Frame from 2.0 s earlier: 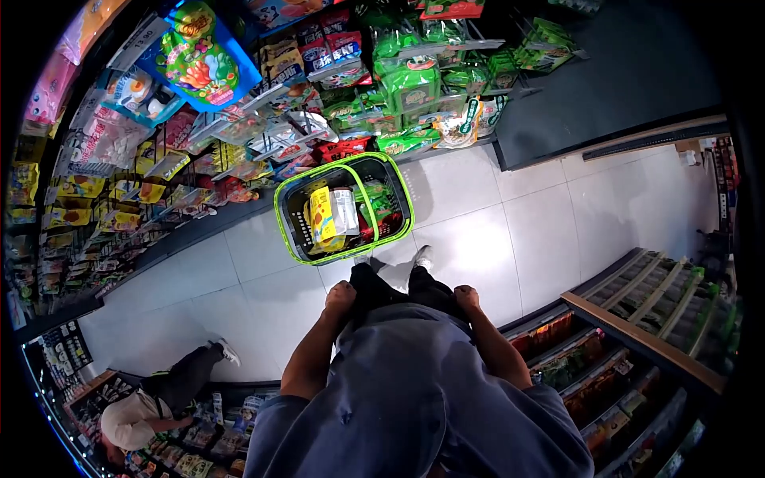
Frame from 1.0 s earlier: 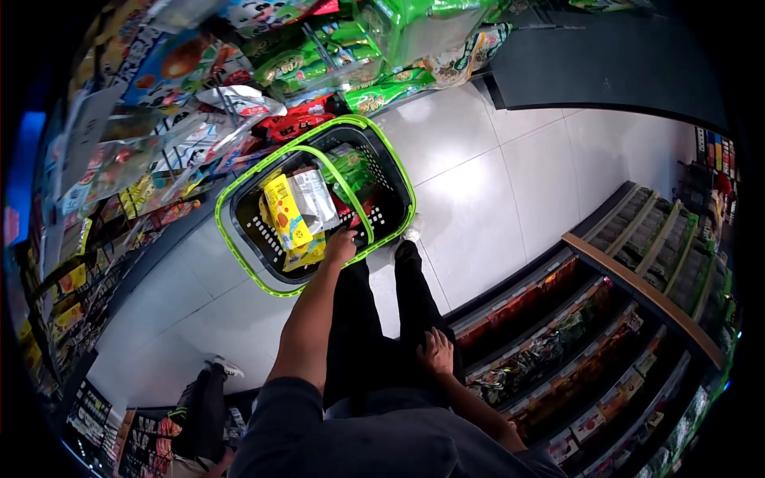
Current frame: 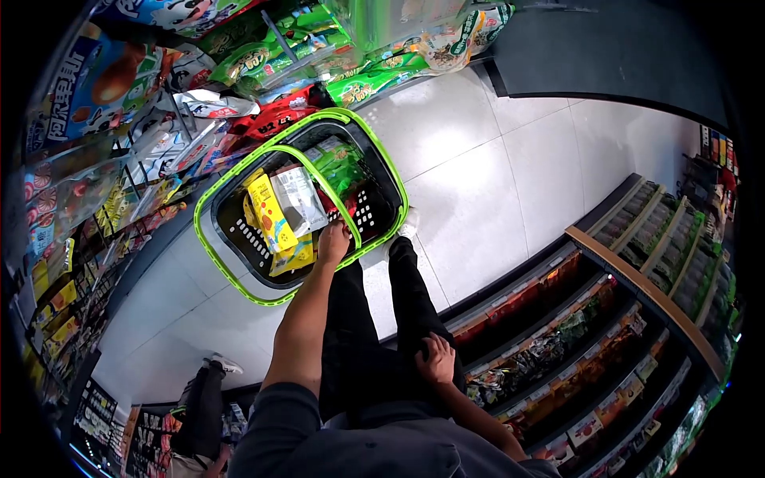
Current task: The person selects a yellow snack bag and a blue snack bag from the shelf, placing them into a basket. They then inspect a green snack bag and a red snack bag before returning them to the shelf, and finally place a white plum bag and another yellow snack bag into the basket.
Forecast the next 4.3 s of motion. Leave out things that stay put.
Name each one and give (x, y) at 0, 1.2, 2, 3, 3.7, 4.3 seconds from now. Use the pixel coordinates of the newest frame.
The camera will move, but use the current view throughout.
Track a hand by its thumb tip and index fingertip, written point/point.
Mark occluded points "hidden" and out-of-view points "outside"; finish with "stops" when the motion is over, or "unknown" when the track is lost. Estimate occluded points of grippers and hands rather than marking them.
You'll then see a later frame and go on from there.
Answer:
small red Mylikes candy bag: (339, 216) (545, 352) (595, 293) (704, 239) hidden hidden
left hand: (345, 229)/(343, 224) (544, 382)/(554, 373) (615, 326)/(629, 298) unknown
right hand: (422, 352)/(427, 339) (558, 363)/(561, 335) (631, 312)/(624, 297) unknown

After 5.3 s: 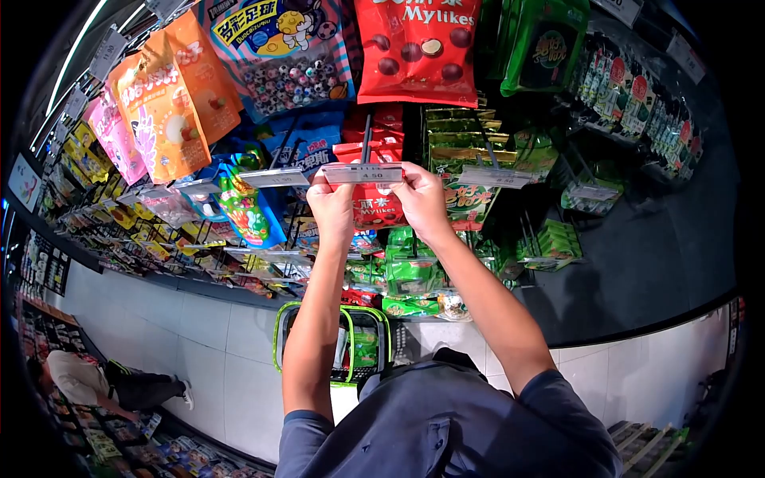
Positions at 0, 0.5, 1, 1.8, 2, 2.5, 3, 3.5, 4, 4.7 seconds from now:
small red Mylikes candy bag: (374, 197) (373, 196) (370, 193) (379, 182) (379, 182) (379, 182) (379, 182) hidden hidden hidden
left hand: (353, 169)/(349, 166) (355, 164)/(350, 161) (347, 194)/(333, 190) (343, 400)/(343, 403) (343, 391)/(343, 394) (311, 427)/(313, 428) (288, 419)/(290, 421) (232, 394)/(235, 396) (235, 392)/(237, 394) (255, 420)/(250, 416)
right hand: (387, 180)/(383, 169) (386, 181)/(386, 171) (401, 202)/(404, 191) (460, 394)/(460, 396) (449, 398)/(448, 398) (413, 447)/(413, 446) (404, 445)/(402, 445) (327, 431)/(332, 431) (304, 417)/(308, 416) (314, 360)/(316, 361)

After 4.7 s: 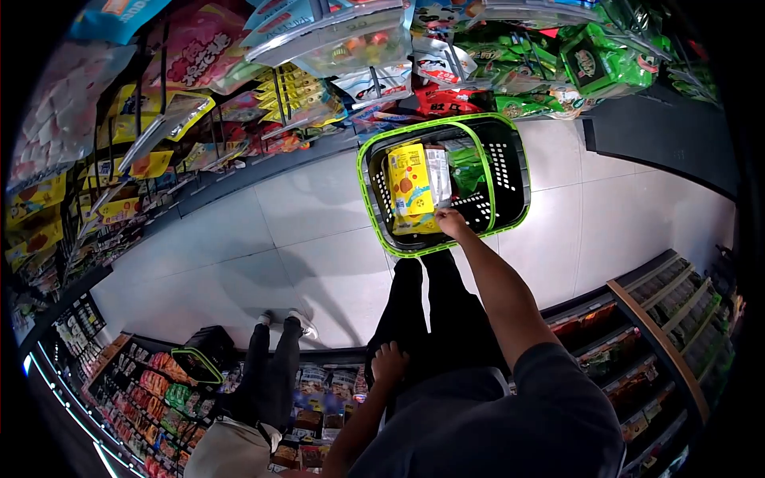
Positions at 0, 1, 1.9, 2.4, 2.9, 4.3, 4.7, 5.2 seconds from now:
yellow Minion snack bag: (410, 180) (405, 183) (399, 314) (260, 362) (201, 354) (115, 276) (98, 267) (63, 258)
left hand: (405, 352)/(393, 349) (404, 343)/(395, 340) (374, 347)/(373, 330) (212, 389)/(221, 377) (173, 395)/(172, 376) unknown
right hand: (436, 216)/(436, 214) (413, 198)/(415, 196) (423, 314)/(422, 310) (286, 373)/(284, 339) (219, 386)/(222, 371) (116, 320)/(118, 302) (102, 300)/(105, 284) (74, 285)/(78, 270)

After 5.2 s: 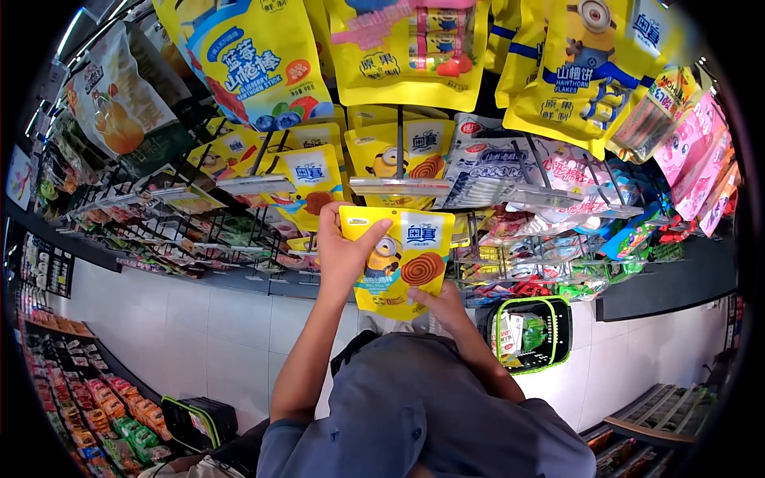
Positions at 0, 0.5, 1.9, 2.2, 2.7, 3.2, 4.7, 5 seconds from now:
yellow Minion snack bag: (398, 261) (405, 236) (408, 212) (399, 206) (405, 201) stops
left hand: (384, 222)/(357, 207) (387, 197)/(349, 185) (378, 173)/(361, 162) (378, 164)/(360, 154) (377, 161)/(358, 149) (389, 280)/(388, 273) (405, 364)/(399, 362) (467, 379)/(463, 379)
right hand: (411, 291)/(410, 283) (414, 263)/(413, 257) (435, 242)/(435, 233) (435, 228)/(435, 221) (434, 222)/(434, 214) (450, 272)/(443, 267) (489, 401)/(485, 402) (514, 386)/(510, 388)

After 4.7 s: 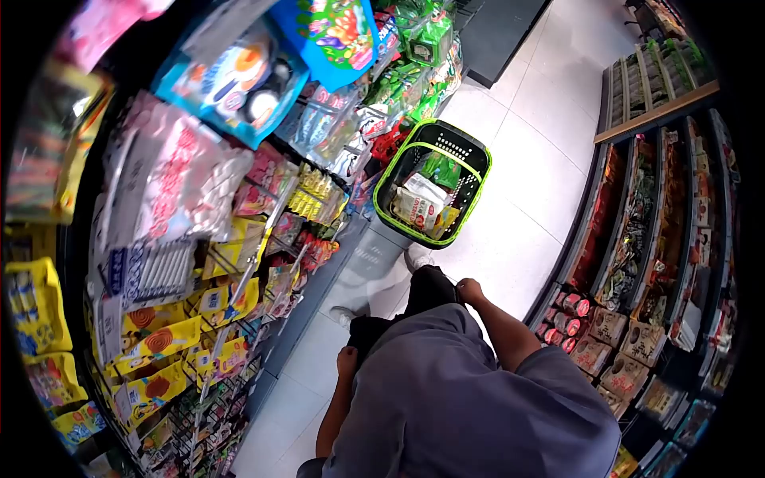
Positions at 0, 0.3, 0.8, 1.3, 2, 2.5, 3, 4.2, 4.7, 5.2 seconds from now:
white Loverplum bag: (414, 208) (414, 208) (414, 208) (413, 204) (419, 204) (322, 355) (284, 412) (252, 443) (237, 449) (228, 447)
left hand: (355, 347)/(353, 348) (402, 312)/(401, 312) (407, 332)/(405, 335) (416, 308)/(415, 310) (402, 313)/(393, 308) (337, 368)/(308, 359) (293, 423)/(291, 415) (257, 456)/(253, 450) (242, 463)/(243, 457) (232, 462)/(232, 455)
right hand: (456, 286)/(456, 287) (467, 244)/(466, 248) (432, 201)/(435, 206) (426, 211)/(425, 210) (430, 210)/(427, 208) (326, 354)/(325, 353) (268, 407)/(256, 393) (269, 454)/(263, 444) (252, 459)/(247, 450) (249, 463)/(241, 452)

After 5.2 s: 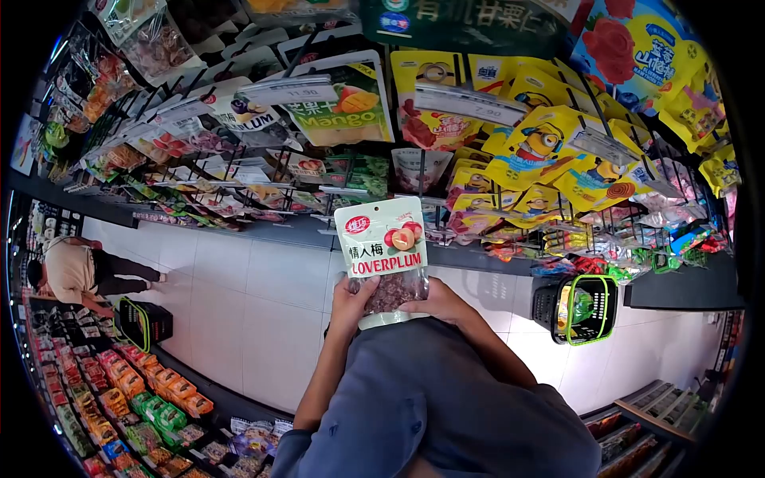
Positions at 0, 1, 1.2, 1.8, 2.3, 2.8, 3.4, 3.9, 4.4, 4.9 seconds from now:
white Loverplum bag: (385, 261) (280, 232) (273, 234) (288, 221) (293, 209) (292, 207) (289, 205) (295, 188) (306, 194) hidden
left hand: (376, 278)/(375, 272) (268, 233)/(271, 223) (255, 217)/(259, 212) (272, 197)/(273, 203) (279, 190)/(276, 192) (275, 185)/(275, 182) (276, 181)/(274, 182) (278, 174)/(280, 176) (289, 201)/(285, 202) (314, 280)/(310, 276)
right hand: (403, 308)/(397, 285) (280, 223)/(290, 223) (279, 225)/(288, 225) (297, 202)/(298, 209) (299, 192)/(306, 200) (301, 191)/(305, 196) (299, 190)/(303, 194) (310, 181)/(318, 193) (334, 256)/(345, 256) (393, 337)/(396, 337)

